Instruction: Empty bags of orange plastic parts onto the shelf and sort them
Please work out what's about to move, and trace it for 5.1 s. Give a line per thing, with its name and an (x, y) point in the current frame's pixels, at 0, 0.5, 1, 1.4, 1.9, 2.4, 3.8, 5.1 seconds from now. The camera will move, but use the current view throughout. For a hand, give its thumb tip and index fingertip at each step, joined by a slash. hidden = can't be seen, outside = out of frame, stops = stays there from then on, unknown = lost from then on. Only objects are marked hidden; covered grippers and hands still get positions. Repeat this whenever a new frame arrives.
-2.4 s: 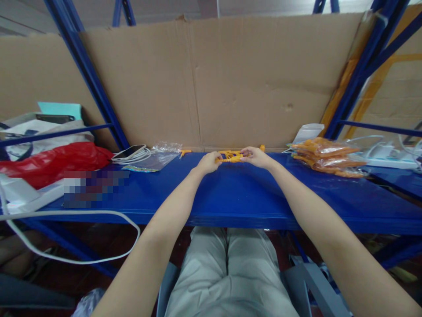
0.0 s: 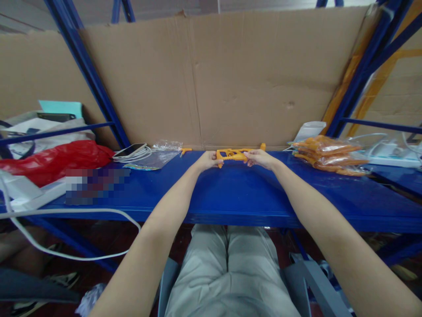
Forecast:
orange T-handle corkscrew: (220, 158) (220, 159) (221, 158) (221, 159) (221, 159) (221, 159) (220, 159) (224, 148)
orange plastic cap: (239, 157) (239, 159) (241, 158) (241, 159) (241, 159) (241, 159) (241, 158) (241, 146)
left hand: (225, 163)/(222, 159) (224, 164)/(223, 160) (224, 164)/(223, 160) (224, 164)/(224, 160) (223, 164)/(224, 160) (225, 164)/(223, 160) (226, 164)/(223, 160) (215, 157)/(215, 155)
right hand: (241, 153)/(244, 159) (240, 157)/(242, 157) (242, 150)/(244, 161) (243, 150)/(244, 162) (243, 150)/(245, 164) (243, 148)/(245, 164) (242, 150)/(245, 164) (243, 148)/(243, 142)

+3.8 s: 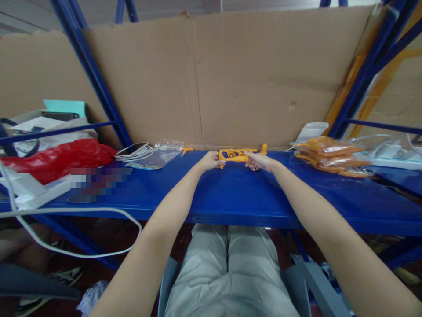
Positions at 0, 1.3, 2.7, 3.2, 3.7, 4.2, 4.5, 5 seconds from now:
orange T-handle corkscrew: (222, 158) (225, 148) (219, 148) stops
orange plastic cap: (242, 158) (242, 146) (219, 155) stops
left hand: (227, 164)/(224, 160) (217, 157)/(217, 155) (206, 161)/(200, 157) (201, 159)/(190, 156) (194, 158)/(188, 158) (191, 157)/(187, 158) (189, 156)/(187, 160) (203, 158)/(204, 162)
right hand: (243, 150)/(246, 164) (244, 149)/(244, 142) (222, 155)/(216, 152) (221, 156)/(216, 157) stops

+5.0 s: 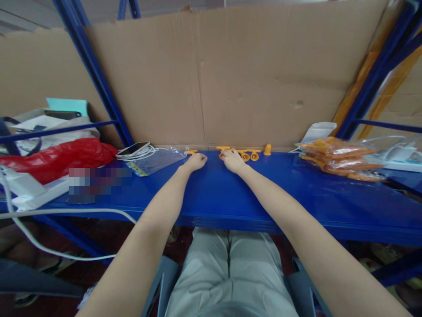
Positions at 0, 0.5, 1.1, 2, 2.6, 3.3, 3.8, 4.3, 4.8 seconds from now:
orange T-handle corkscrew: (192, 152) (212, 156) (211, 157) (205, 160) (207, 156) (206, 156) (205, 156) stops
orange plastic cap: (268, 150) (268, 150) (268, 150) (268, 150) (268, 150) (268, 150) (269, 149) (275, 152) (278, 153)
left hand: (205, 158)/(206, 162) (205, 158)/(212, 154) (205, 162)/(212, 158) (200, 163)/(205, 158) (206, 160)/(205, 155) stops
right hand: (224, 157)/(220, 157) (223, 157)/(219, 158) (216, 162)/(214, 159) (214, 159)/(210, 159) (243, 145)/(238, 131) (258, 153)/(262, 149) (261, 153)/(263, 151) (267, 157)/(267, 155) (270, 156)/(270, 156)

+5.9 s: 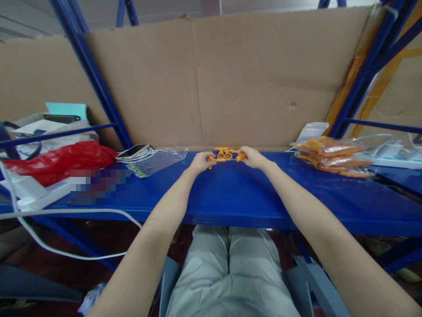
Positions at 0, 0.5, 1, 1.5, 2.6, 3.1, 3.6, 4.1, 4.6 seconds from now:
orange plastic cap: (241, 157) (239, 157) (236, 158) (234, 157) (235, 158) (235, 160) stops
right hand: (244, 158)/(237, 156) (244, 159)/(236, 156) (238, 161)/(228, 157) (236, 159)/(233, 149) (236, 150)/(239, 162) (236, 160)/(237, 161) (238, 150)/(238, 166) (235, 150)/(238, 165) (234, 157)/(238, 166)

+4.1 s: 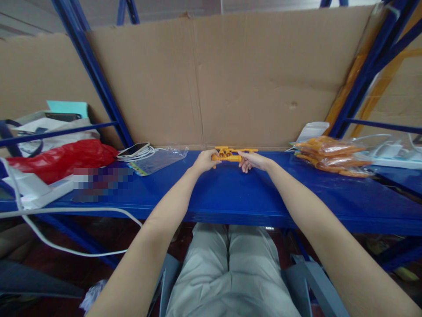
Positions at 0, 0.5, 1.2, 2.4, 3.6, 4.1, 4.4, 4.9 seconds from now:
orange T-handle corkscrew: (216, 158) (216, 159) (216, 159) (216, 158) (227, 148) (266, 148) (265, 151) (268, 152)
orange plastic cap: (236, 158) (235, 161) (233, 159) (234, 158) (242, 142) (272, 149) (266, 158) (267, 159)
left hand: (219, 163)/(218, 158) (220, 163)/(218, 159) (220, 162)/(218, 158) (219, 162)/(218, 158) (216, 155)/(215, 136) (200, 152)/(187, 135) (193, 150)/(177, 137) (183, 158)/(167, 149)
right hand: (236, 149)/(238, 164) (234, 156)/(238, 165) (235, 158)/(236, 163) (234, 152)/(236, 162) (236, 141)/(239, 137) (269, 153)/(268, 146) (263, 159)/(262, 148) (262, 151)/(265, 136)

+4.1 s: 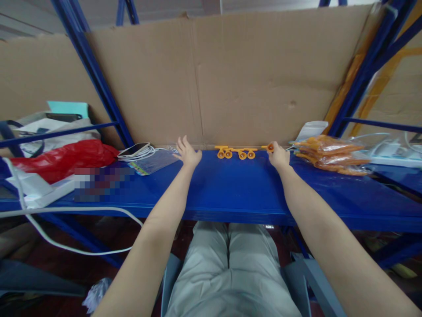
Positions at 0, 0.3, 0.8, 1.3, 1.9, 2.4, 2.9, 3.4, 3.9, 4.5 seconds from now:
orange plastic cap: (271, 148) (265, 157) stops
clear plastic bag with printed header: (158, 160) (158, 160) (157, 160) (161, 160) (185, 162) (193, 167) (190, 166) (195, 165) stops
left hand: (199, 152)/(187, 134) (193, 150)/(177, 137) (183, 157)/(167, 149) (179, 166)/(176, 163) (189, 169)/(186, 173) (197, 172)/(195, 177) (212, 167)/(205, 164) (226, 165)/(219, 163) (218, 160)/(215, 163) (219, 166)/(215, 161)
right hand: (268, 152)/(267, 146) (262, 158)/(261, 147) (262, 150)/(264, 135) (269, 156)/(269, 145) (268, 159)/(265, 149) (268, 161)/(265, 153) (266, 167)/(261, 160) (267, 167)/(261, 160) (266, 166)/(261, 158) (265, 163)/(262, 153)

